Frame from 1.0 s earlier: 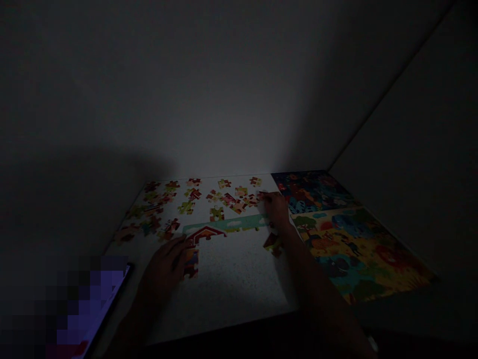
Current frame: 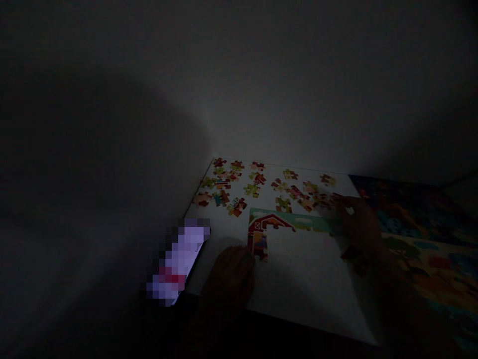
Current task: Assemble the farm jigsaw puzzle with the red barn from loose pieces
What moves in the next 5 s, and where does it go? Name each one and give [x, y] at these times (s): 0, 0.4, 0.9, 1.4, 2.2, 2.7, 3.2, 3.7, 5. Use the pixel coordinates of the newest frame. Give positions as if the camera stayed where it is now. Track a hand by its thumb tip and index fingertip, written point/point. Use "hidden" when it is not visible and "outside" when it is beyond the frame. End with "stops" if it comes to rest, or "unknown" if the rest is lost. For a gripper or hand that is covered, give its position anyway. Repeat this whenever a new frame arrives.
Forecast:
left hand: [248, 271]/[256, 260] [247, 272]/[255, 260] [247, 271]/[257, 260] [247, 271]/[256, 259] [240, 216]/[235, 202] [237, 217]/[239, 205] [247, 224]/[251, 220] [251, 227]/[256, 223] [251, 227]/[256, 220]
right hand: [338, 203]/[332, 199] [298, 211]/[291, 208] [243, 203]/[240, 195] [222, 211]/[216, 200] [246, 187]/[236, 182] [236, 191]/[225, 187] [238, 188]/[232, 187] [228, 207]/[223, 195] [213, 188]/[209, 184]

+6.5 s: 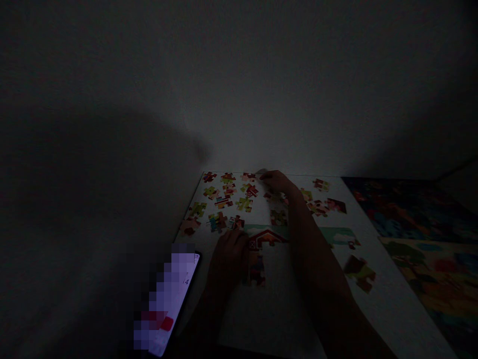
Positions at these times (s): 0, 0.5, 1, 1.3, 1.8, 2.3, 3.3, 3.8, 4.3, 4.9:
yellow-green and peach edge puzzle piece: [305, 195] [305, 195] [305, 195] [305, 195] [305, 195] [305, 195] [305, 195] [304, 193] [310, 199] [310, 226]
right hand: [266, 182]/[259, 181] [258, 192]/[252, 185] [277, 184]/[268, 181] [285, 186]/[277, 183] [298, 181]/[290, 178] [322, 196]/[312, 193] [313, 198]/[309, 190] [301, 197]/[301, 188] [313, 192]/[313, 196] [315, 226]/[316, 221]

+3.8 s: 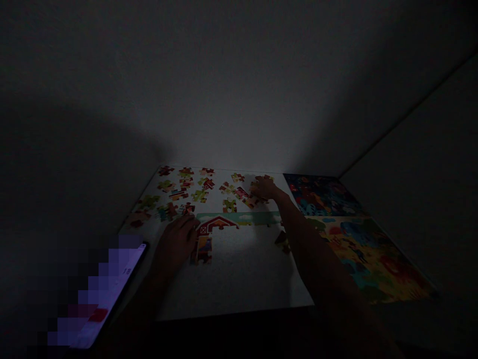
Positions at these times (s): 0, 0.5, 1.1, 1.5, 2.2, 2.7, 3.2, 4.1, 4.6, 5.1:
yellow-green and peach edge puzzle piece: [254, 187] [256, 191] [252, 211] [228, 264] [206, 275] [201, 275] [201, 274] [202, 280] stops
left hand: [193, 229]/[200, 224] [193, 229]/[200, 224] [194, 228]/[201, 225] [194, 229]/[201, 225] [191, 255]/[202, 246] [187, 274]/[197, 259] [191, 274]/[197, 261] [194, 276]/[201, 261] [195, 276]/[206, 261] [191, 275]/[204, 259]
right hand: [252, 190]/[253, 183] [258, 185]/[259, 188] [255, 210]/[258, 208] [231, 265]/[239, 263] [209, 283]/[211, 257] [202, 285]/[200, 262] [202, 288]/[199, 268] [194, 356]/[182, 330] unknown

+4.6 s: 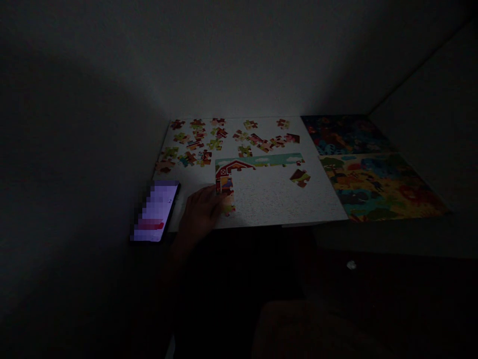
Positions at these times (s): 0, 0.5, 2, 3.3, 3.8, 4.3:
dark red and green puzzle piece: [300, 177] [300, 177] [296, 180] [268, 127] stops

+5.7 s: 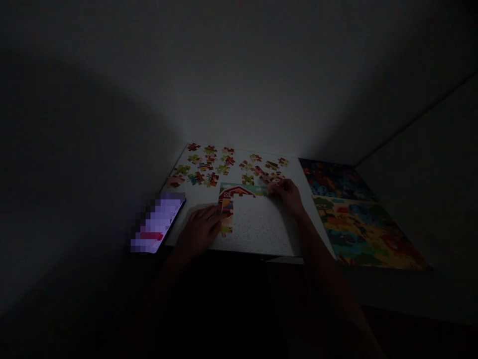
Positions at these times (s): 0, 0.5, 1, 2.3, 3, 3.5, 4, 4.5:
pink and maroon corner puzzle piece: [272, 188] [259, 205] [253, 212] [220, 241] [221, 242] [222, 237] [222, 239] [223, 234]
right hand: [274, 185]/[279, 186] [265, 202]/[272, 204] [257, 211]/[263, 203] [227, 237]/[227, 230] [221, 246]/[224, 234] [223, 240]/[224, 229] [273, 198]/[276, 190] [272, 194]/[274, 186]

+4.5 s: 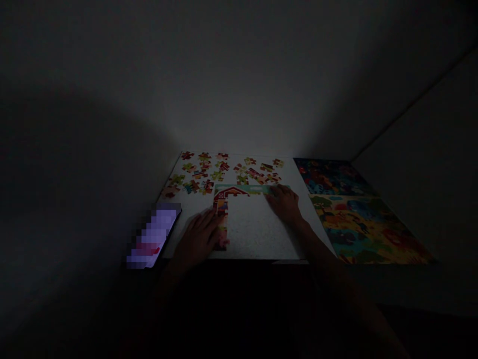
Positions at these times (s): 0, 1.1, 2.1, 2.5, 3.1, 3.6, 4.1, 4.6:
striped pink and green puzzle piece: [254, 174] [254, 174] [252, 170] [252, 169] [256, 176] [259, 183] [243, 220] [246, 223]
right hand: [268, 197]/[270, 188] [274, 192]/[280, 185] [248, 172]/[251, 170] [249, 171]/[251, 171] unknown

